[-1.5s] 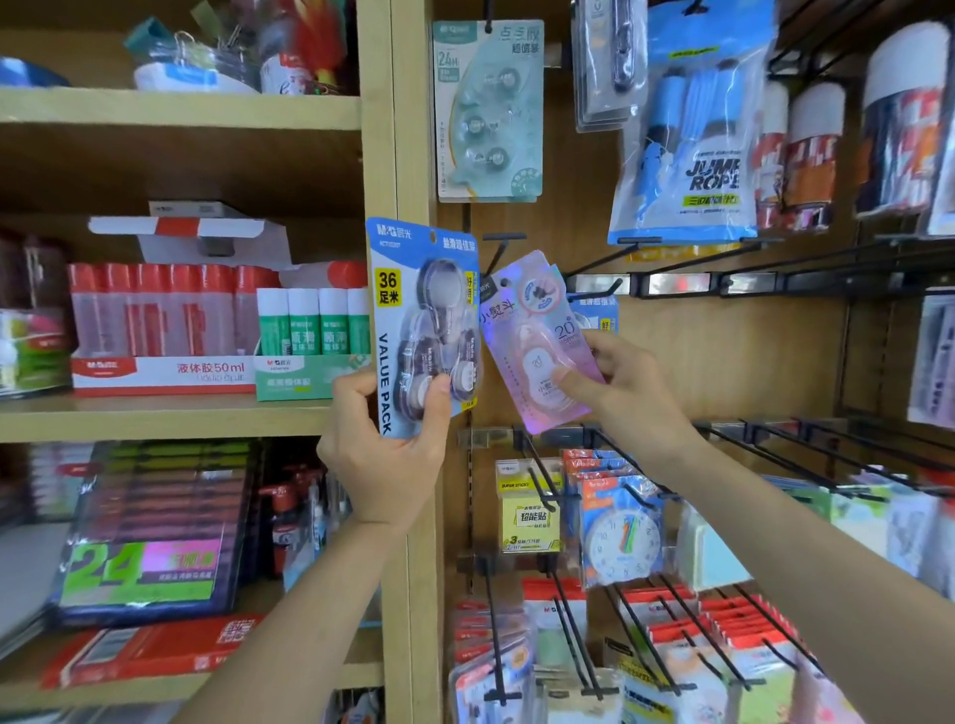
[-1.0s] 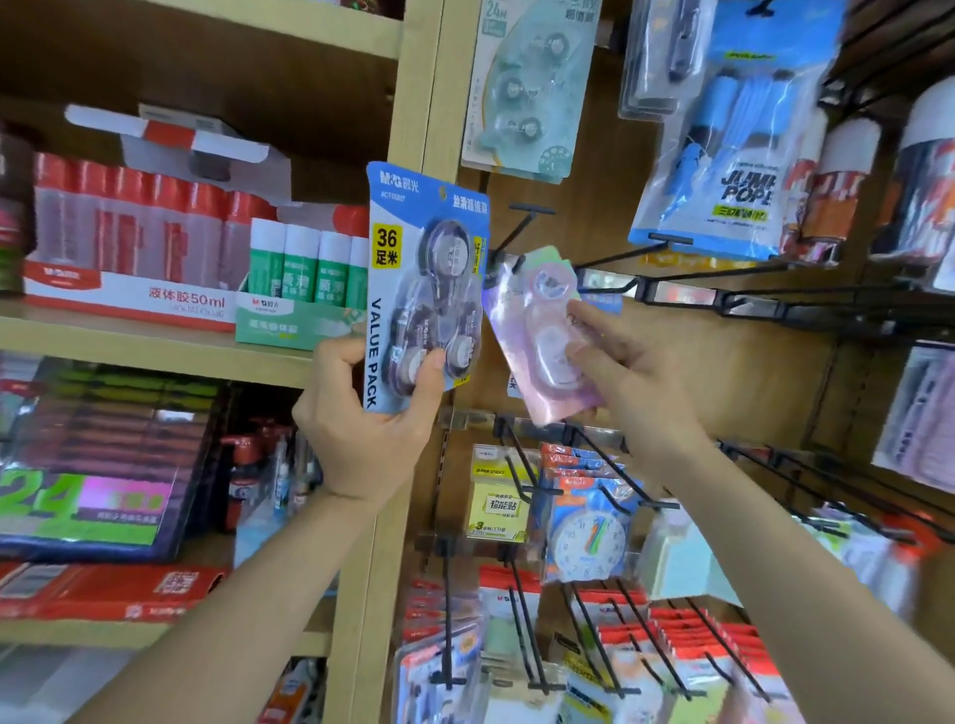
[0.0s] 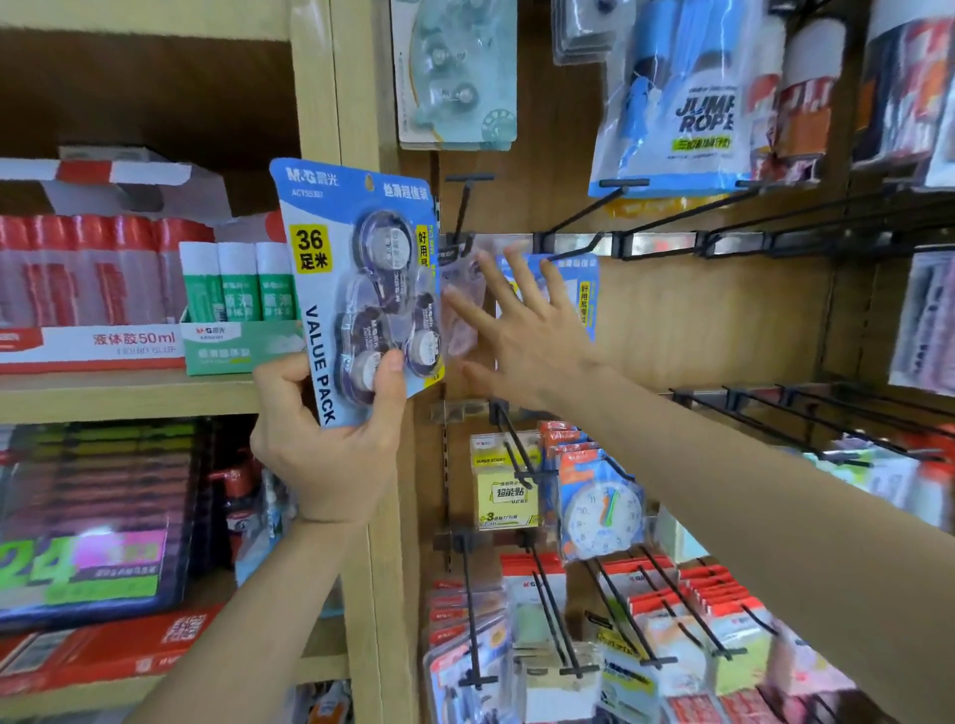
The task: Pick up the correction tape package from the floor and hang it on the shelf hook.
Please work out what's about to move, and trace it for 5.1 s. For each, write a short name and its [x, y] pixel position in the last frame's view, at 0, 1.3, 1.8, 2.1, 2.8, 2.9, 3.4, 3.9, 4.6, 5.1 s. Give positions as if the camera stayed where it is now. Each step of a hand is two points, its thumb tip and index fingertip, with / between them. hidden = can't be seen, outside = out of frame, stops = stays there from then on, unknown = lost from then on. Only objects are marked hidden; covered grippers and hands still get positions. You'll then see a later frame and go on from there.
blue correction tape value pack: [363, 287] [386, 300] [434, 325] [539, 354] [579, 309] [579, 315] [586, 316] [548, 313] [561, 344] hidden
left hand: [382, 353]/[322, 370] [392, 356]/[335, 360] [420, 408]/[357, 360] [412, 394]/[386, 318] [392, 407]/[381, 323] [392, 407]/[381, 322] [388, 408]/[379, 325] [389, 408]/[383, 326] [408, 501]/[417, 439] outside
right hand: [456, 355]/[456, 289] [467, 281]/[443, 298] [485, 320]/[482, 301] [575, 359]/[578, 337] [606, 307]/[619, 308] [610, 307]/[620, 307] [563, 341]/[624, 284] [509, 343]/[531, 291] [538, 493]/[528, 456] outside

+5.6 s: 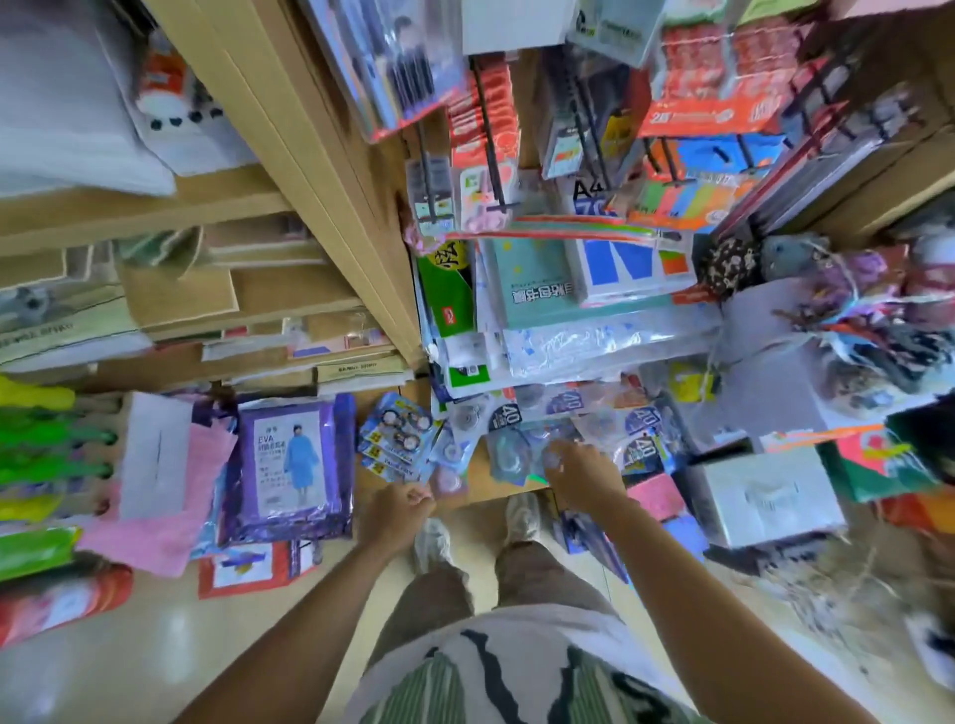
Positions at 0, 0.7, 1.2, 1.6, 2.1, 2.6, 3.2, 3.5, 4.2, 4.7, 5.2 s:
green holographic correction tape package: [509, 454] [509, 454] [509, 454] [505, 460] [501, 472] [522, 462] [600, 279] hidden hidden hidden hidden
blue-green holographic correction tape package: hidden hidden hidden [466, 477] [446, 486] [456, 456] [429, 266] outside hidden hidden hidden
left hand: [429, 504]/[428, 511] [503, 484]/[488, 482] [513, 465]/[495, 468] [469, 491]/[453, 487] [446, 501]/[433, 504] [451, 490]/[439, 474] [430, 343]/[396, 305] [226, 31]/outside unknown
right hand: [548, 468]/[545, 454] [552, 483]/[562, 490] [544, 500]/[550, 485] [513, 484]/[518, 491] [494, 486]/[499, 491] [519, 487]/[531, 495] [583, 333]/[602, 335] outside/[800, 46] unknown

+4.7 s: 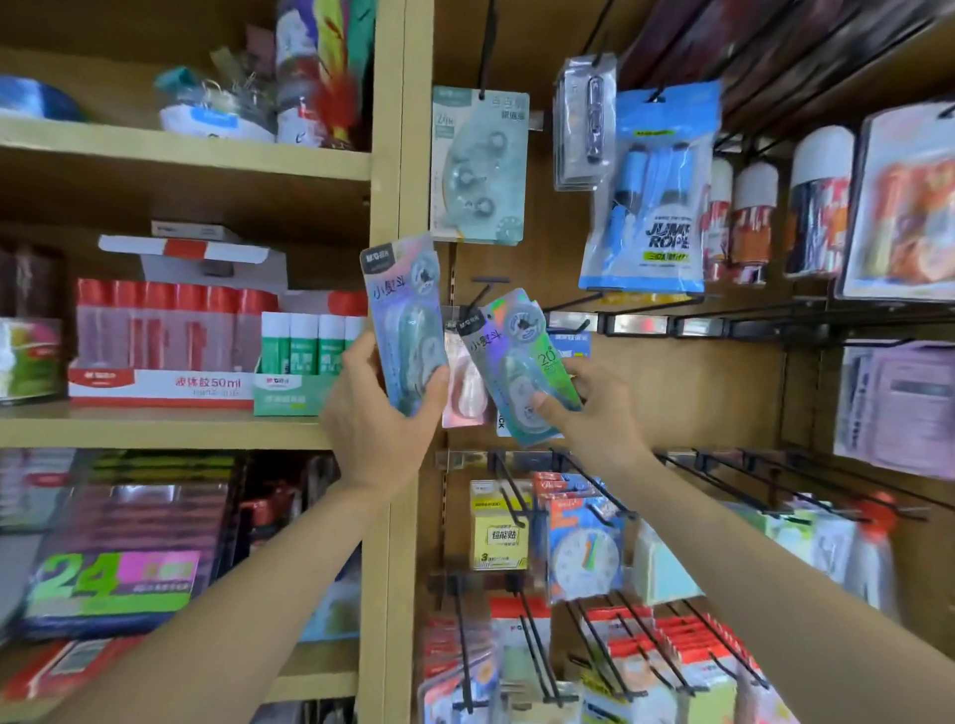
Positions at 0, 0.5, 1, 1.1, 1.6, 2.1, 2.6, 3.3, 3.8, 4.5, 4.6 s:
green holographic correction tape package: [521, 367] [499, 378] [488, 375] [486, 374] [457, 378] [457, 378] [457, 378] [457, 378] hidden hidden hidden
blue-green holographic correction tape package: [406, 322] [412, 329] [406, 327] [405, 328] [410, 332] [457, 340] [524, 376] [503, 382] [479, 379] [471, 373] [469, 372]
left hand: [444, 368]/[383, 328] [446, 373]/[382, 332] [437, 374]/[374, 335] [437, 378]/[376, 337] [443, 379]/[382, 339] [466, 385]/[409, 343] [425, 385]/[396, 312] [415, 400]/[400, 324] [417, 400]/[403, 332] [418, 399]/[404, 338] [420, 400]/[405, 339]
right hand: [534, 394]/[536, 375] [521, 392]/[521, 380] [515, 373]/[528, 365] [508, 369]/[523, 366] [498, 367]/[509, 360] [465, 377]/[464, 360] [533, 399]/[536, 381] [513, 390]/[513, 381] [510, 392]/[523, 341] [458, 395]/[460, 349] [460, 394]/[463, 347]

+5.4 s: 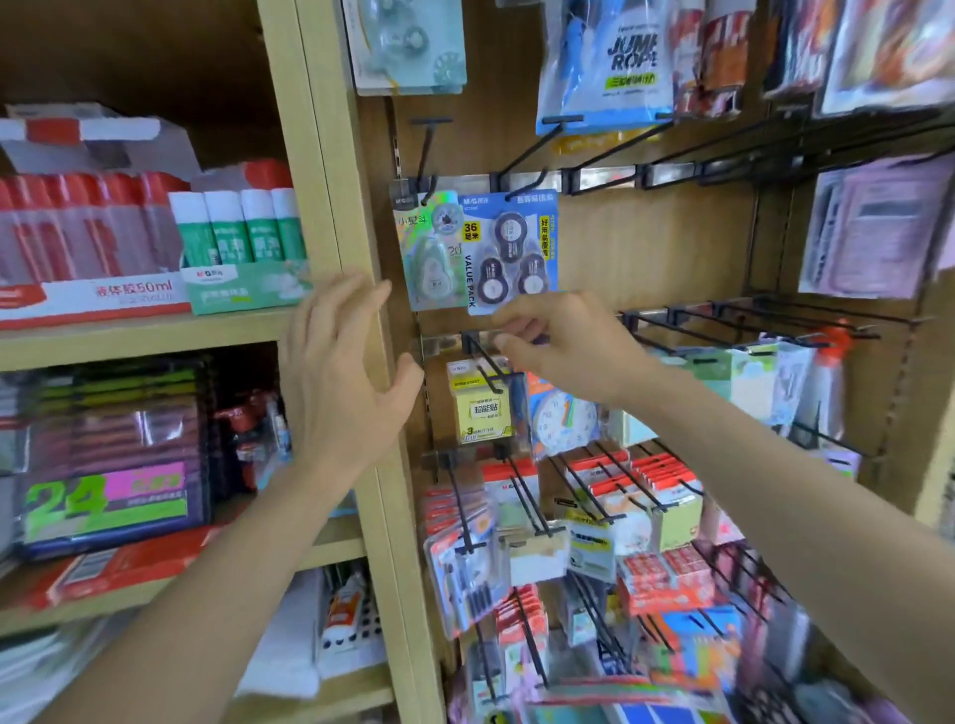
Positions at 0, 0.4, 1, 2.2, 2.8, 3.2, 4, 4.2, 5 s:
left hand: [404, 355]/[384, 287] [497, 681]/[496, 661] outside outside outside outside outside outside outside
right hand: [500, 338]/[491, 325] [572, 597]/[564, 562] outside outside outside outside outside outside outside

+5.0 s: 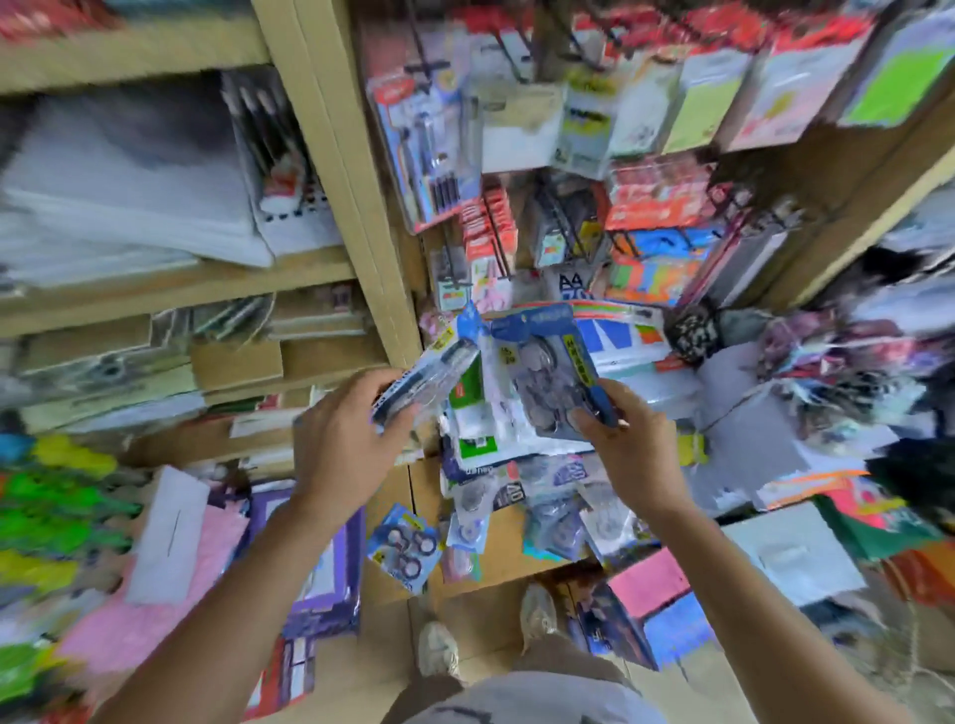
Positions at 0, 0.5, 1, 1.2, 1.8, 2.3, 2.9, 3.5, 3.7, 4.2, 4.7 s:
blue correction tape value pack: [549, 373] outside hidden hidden outside outside outside hidden hidden hidden hidden
blue correction tape value pack: [428, 370] outside hidden hidden hidden hidden hidden hidden hidden hidden outside
left hand: [413, 406]/[394, 370] [405, 83]/[354, 20] unknown
right hand: [579, 415]/[592, 414] [764, 104]/[786, 60] unknown

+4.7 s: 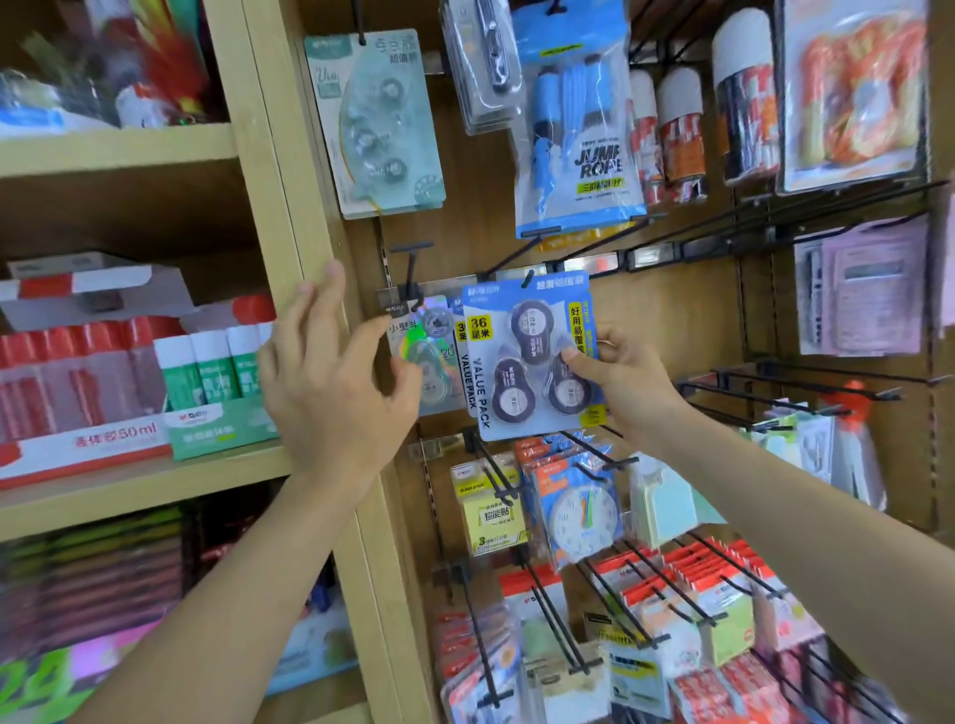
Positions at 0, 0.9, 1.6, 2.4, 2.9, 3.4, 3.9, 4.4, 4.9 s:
blue correction tape value pack: [530, 355] [509, 350] [515, 397] hidden hidden hidden hidden hidden hidden
left hand: [384, 352]/[379, 324] [391, 363]/[378, 347] outside outside outside outside outside outside outside
right hand: [563, 350]/[570, 341] [547, 353]/[575, 335] [641, 712]/[625, 690] outside outside outside outside outside outside

